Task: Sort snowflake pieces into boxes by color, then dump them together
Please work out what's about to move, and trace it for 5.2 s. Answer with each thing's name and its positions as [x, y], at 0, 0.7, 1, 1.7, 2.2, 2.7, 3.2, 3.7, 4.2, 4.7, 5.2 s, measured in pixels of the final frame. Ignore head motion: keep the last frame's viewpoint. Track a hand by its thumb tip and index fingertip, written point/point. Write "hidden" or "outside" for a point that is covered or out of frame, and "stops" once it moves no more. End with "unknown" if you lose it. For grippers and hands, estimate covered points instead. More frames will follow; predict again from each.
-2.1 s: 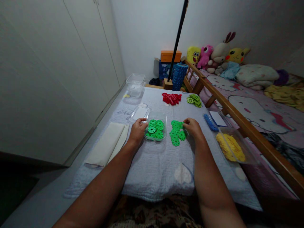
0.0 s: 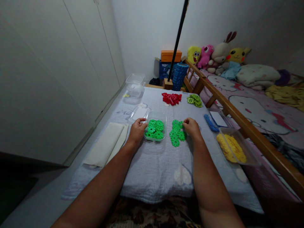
green snowflake piece: [181, 124] [158, 128] hidden hidden hidden hidden hidden hidden hidden hidden hidden
green snowflake piece: hidden hidden hidden [176, 124] [178, 120] [161, 125] hidden hidden hidden hidden hidden
green snowflake piece: hidden hidden hidden hidden hidden hidden hidden [175, 126] [175, 124] [173, 116] [157, 127]
right hand: [184, 124]/[182, 124] [161, 130]/[159, 130] [169, 123]/[166, 121] [178, 124]/[177, 123] [181, 120]/[182, 120] [163, 124]/[162, 124] [172, 120]/[169, 117] [176, 126]/[177, 126] [178, 123]/[178, 124] [177, 117]/[177, 117] [159, 128]/[156, 127]

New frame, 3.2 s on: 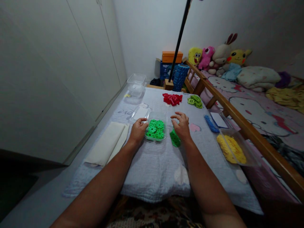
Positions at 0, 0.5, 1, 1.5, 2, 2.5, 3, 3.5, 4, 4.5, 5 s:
green snowflake piece: hidden [175, 126] [176, 124] [174, 117] [157, 127] hidden hidden hidden hidden hidden hidden
green snowflake piece: hidden hidden hidden hidden hidden [179, 127] [179, 127] [170, 119] [157, 128] hidden hidden
right hand: [173, 120]/[170, 118] [177, 127]/[177, 126] [178, 124]/[179, 124] [178, 117]/[177, 118] [159, 128]/[157, 127] [181, 121]/[178, 120] [180, 128]/[179, 125] [175, 119]/[174, 119] [159, 128]/[156, 128] [178, 122]/[176, 120] [183, 136]/[183, 134]

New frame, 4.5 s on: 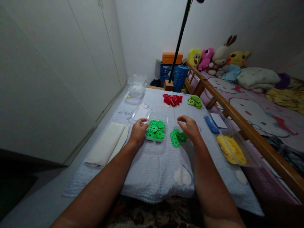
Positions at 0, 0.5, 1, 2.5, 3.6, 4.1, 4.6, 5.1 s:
green snowflake piece: [182, 135] [182, 134] [181, 127] hidden hidden hidden hidden hidden
green snowflake piece: hidden hidden [181, 134] [181, 134] [158, 130] hidden hidden hidden
right hand: [178, 122]/[176, 121] [183, 137]/[183, 134] [183, 128]/[185, 129] [184, 129]/[183, 128] [161, 129]/[159, 130] [161, 129]/[159, 127] [182, 131]/[180, 131] [184, 135]/[186, 134]

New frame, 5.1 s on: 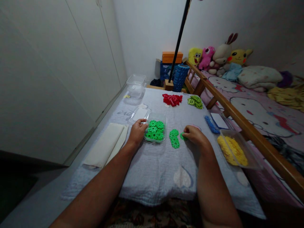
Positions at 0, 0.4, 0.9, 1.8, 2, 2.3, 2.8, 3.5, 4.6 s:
green snowflake piece: [183, 136] [180, 128] [161, 126] hidden hidden hidden hidden hidden hidden
green snowflake piece: hidden hidden hidden [175, 132] [175, 132] [175, 132] [176, 129] [161, 121] hidden
right hand: [184, 135]/[185, 135] [181, 126]/[183, 127] [164, 125]/[163, 126] [177, 126]/[175, 125] [176, 132]/[175, 131] [176, 132]/[177, 132] [176, 127]/[180, 129] [161, 119]/[161, 120] [174, 132]/[172, 130]

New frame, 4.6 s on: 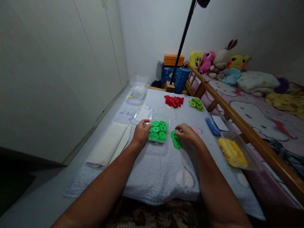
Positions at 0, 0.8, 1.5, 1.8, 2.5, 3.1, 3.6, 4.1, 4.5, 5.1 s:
green snowflake piece: [175, 136] [177, 129] [162, 133] hidden hidden hidden hidden hidden hidden hidden
green snowflake piece: hidden hidden hidden hidden [176, 132] [168, 127] [165, 129] hidden hidden hidden
small bunch of green snowflake pieces: hidden [177, 144] [177, 144] [177, 144] [177, 144] [177, 144] [177, 144] [177, 144] [177, 142] [178, 131]
right hand: [176, 133]/[174, 131] [178, 128]/[180, 129] [163, 132]/[163, 133] [168, 129]/[165, 128] [177, 133]/[177, 132] [170, 126]/[171, 127] [167, 128]/[166, 128] [177, 133]/[177, 133] [178, 144]/[178, 139] [179, 129]/[180, 131]

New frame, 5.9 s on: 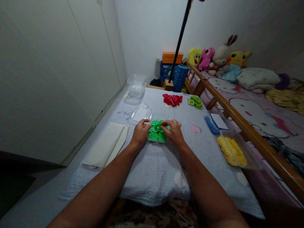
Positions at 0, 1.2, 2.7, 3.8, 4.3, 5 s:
clear plastic box of green pieces: [158, 129] [158, 129] [163, 131] stops
clear plastic lid: [141, 114] [141, 114] [141, 114] [141, 116] [141, 115] [156, 112]
left hand: [152, 125]/[151, 122] [152, 124]/[151, 122] [157, 125]/[156, 123] [143, 126]/[143, 123] [144, 124]/[144, 123] [155, 128]/[155, 127]
right hand: [162, 127]/[159, 126] [175, 134]/[175, 133] [171, 122]/[169, 121] [178, 122]/[176, 121] [178, 122]/[177, 121] [177, 121]/[178, 116]

